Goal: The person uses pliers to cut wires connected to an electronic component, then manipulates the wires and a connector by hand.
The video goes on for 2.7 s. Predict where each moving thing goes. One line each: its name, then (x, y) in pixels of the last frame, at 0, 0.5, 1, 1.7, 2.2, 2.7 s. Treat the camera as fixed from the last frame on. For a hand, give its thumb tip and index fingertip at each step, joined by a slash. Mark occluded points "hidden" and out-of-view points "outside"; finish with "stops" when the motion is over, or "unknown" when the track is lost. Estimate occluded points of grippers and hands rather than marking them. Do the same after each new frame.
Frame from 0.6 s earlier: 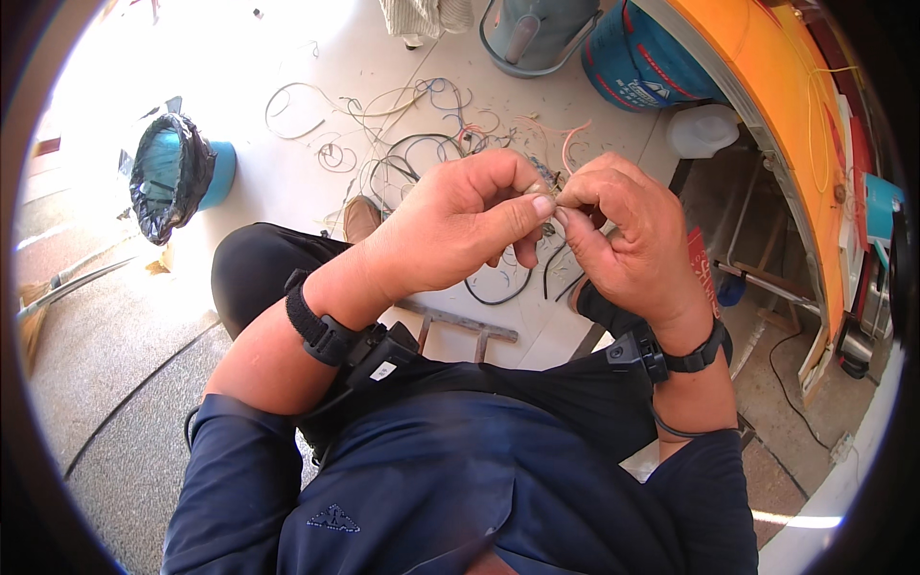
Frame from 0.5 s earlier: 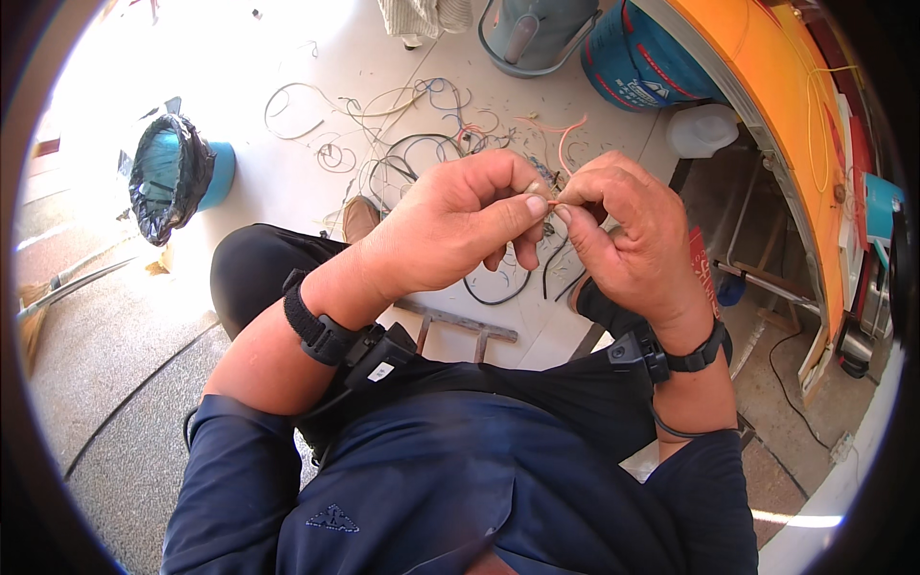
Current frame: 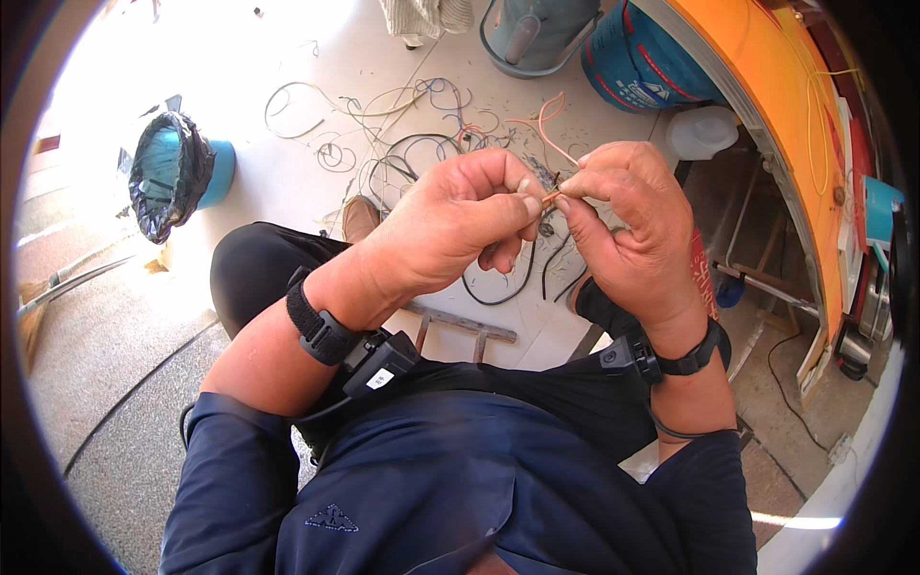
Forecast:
thin pink wire: (569, 161) (541, 191) (548, 197) (551, 200) (550, 211) (540, 223)
left hand: (535, 200)/(535, 204) (522, 203)/(517, 205) (527, 206)/(520, 206) (529, 214)/(528, 212) (529, 221)/(526, 223) (526, 214)/(519, 216)
right hand: (572, 201)/(574, 189) (556, 207)/(558, 195) (556, 208)/(560, 203) (566, 212)/(562, 206) (594, 185)/(598, 190) (555, 223)/(550, 208)

